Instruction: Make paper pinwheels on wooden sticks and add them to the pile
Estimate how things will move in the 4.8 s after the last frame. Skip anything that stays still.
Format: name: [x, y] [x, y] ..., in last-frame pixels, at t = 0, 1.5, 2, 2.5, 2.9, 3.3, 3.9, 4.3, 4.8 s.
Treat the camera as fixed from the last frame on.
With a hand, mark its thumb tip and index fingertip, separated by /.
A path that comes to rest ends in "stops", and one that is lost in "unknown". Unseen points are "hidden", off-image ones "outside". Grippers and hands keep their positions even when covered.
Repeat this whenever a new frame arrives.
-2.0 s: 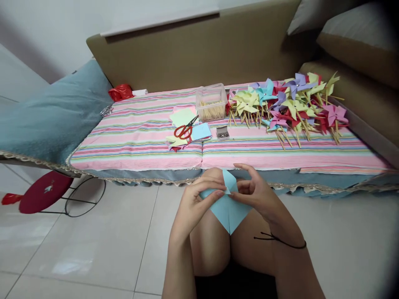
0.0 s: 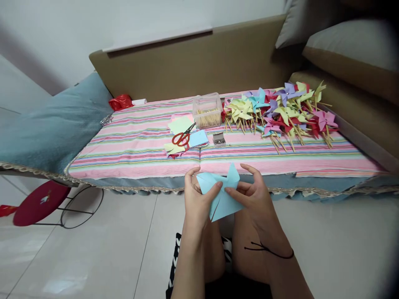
light blue paper pinwheel: [222, 193] [221, 196] [222, 196] [222, 193] [226, 200] [225, 203] [219, 187] [219, 193] [203, 180]
right hand: [228, 187]/[240, 167] [225, 189]/[238, 167] [225, 189]/[238, 167] [225, 189]/[238, 166] [225, 197]/[222, 168] [222, 200]/[213, 168] [219, 186]/[231, 163] [220, 189]/[230, 168] [226, 196]/[218, 188]

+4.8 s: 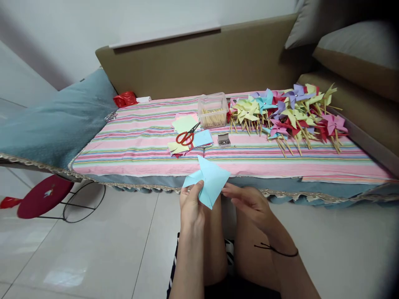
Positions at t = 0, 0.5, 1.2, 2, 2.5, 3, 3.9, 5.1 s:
light blue paper pinwheel: [209, 180] [213, 180] [221, 179] [222, 179] [222, 180] [222, 179] [230, 192] [214, 179]
left hand: [204, 179]/[196, 178] [209, 180]/[198, 179] [220, 183]/[201, 182] [221, 183]/[200, 181] [220, 183]/[198, 180] [220, 183]/[197, 181] [225, 188]/[208, 171] [209, 173]/[196, 172]
right hand: [233, 198]/[224, 190] [226, 196]/[220, 196] [224, 187]/[226, 186] [224, 185]/[227, 185] [224, 186]/[227, 187] [223, 187]/[227, 187] [230, 186]/[241, 159] [225, 196]/[218, 193]

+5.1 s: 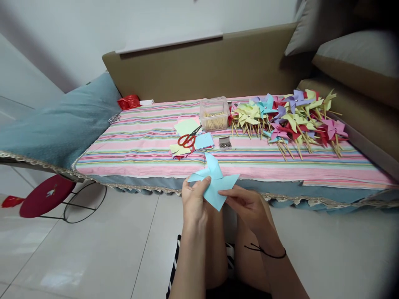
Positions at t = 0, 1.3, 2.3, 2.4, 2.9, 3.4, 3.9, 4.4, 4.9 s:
light blue paper pinwheel: [214, 181] [224, 179] [223, 177] [223, 176] [225, 170] [224, 172] [218, 160] [217, 155] [220, 159]
metal thumbtack: hidden hidden hidden hidden hidden [233, 142] [233, 142] [238, 148] [245, 157]
left hand: [210, 175]/[197, 173] [223, 181]/[201, 180] [222, 177]/[204, 178] [222, 175]/[204, 176] [215, 166]/[205, 165] [222, 169]/[207, 160] [216, 156]/[202, 153] [217, 152]/[201, 153] [218, 158]/[201, 158]
right hand: [226, 197]/[218, 194] [228, 184]/[230, 185] [227, 180]/[242, 170] [226, 178]/[241, 168] [227, 168]/[238, 159] [224, 172]/[234, 156] [236, 149]/[236, 147] [230, 152]/[233, 147] [249, 156]/[251, 155]

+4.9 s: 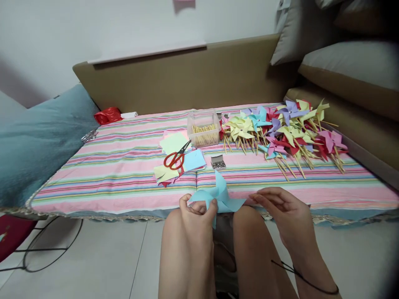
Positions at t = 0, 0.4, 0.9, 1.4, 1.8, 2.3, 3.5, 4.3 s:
light blue paper pinwheel: [217, 198] [223, 213] [236, 238] [236, 239] [234, 226] [233, 218] [246, 229] [244, 237]
metal thumbtack: [250, 196] [231, 217] [249, 254] [251, 260] [246, 242] [244, 230] hidden hidden
left hand: [214, 197]/[193, 195] [226, 215]/[202, 207] [242, 240]/[206, 225] [242, 248]/[204, 227] [240, 236]/[205, 222] [236, 225]/[207, 214] [243, 234]/[215, 206] [238, 241]/[213, 212]
right hand: [255, 197]/[257, 193] [239, 217]/[235, 221] [258, 253]/[258, 265] [258, 258]/[257, 268] [252, 243]/[254, 248] [248, 229]/[248, 233] [253, 236]/[267, 195] [248, 234]/[260, 201]

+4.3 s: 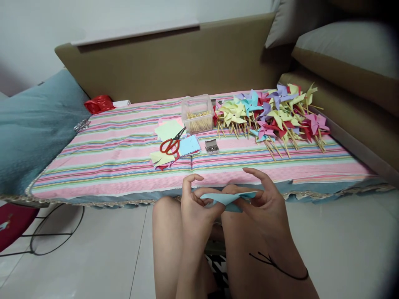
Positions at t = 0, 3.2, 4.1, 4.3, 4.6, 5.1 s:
light blue paper pinwheel: [228, 199] [172, 177] [194, 232] [196, 229] [202, 227] [205, 232]
wooden stick: hidden [185, 94] [209, 221] [212, 221] [217, 218] [225, 223]
left hand: [222, 202]/[202, 181] [167, 175]/[158, 174] [190, 216]/[177, 204] [188, 204]/[184, 201] [189, 201]/[188, 199] [203, 204]/[190, 197]
right hand: [230, 194]/[243, 171] [184, 98]/[185, 103] [219, 229]/[207, 223] [226, 231]/[215, 226] [229, 230]/[217, 222] [234, 232]/[220, 226]

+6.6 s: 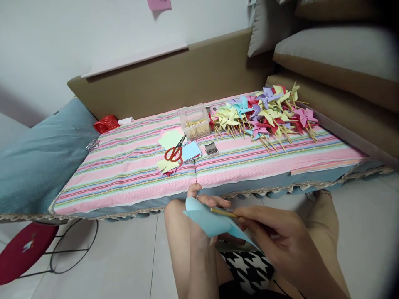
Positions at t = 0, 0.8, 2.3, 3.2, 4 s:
light blue paper pinwheel: [212, 222] [207, 237] [207, 183] [210, 183] [220, 174]
wooden stick: [227, 213] [226, 225] [227, 205] [231, 203] [237, 196]
metal thumbtack: hidden hidden [207, 182] [210, 183] [220, 173]
left hand: [203, 200]/[199, 189] [193, 210]/[191, 184] [199, 186]/[198, 185] [198, 188]/[194, 186] [203, 184]/[195, 182]
right hand: [243, 218]/[229, 222] [242, 228]/[228, 231] [236, 217]/[239, 229] [240, 211]/[243, 221] [243, 207]/[243, 214]

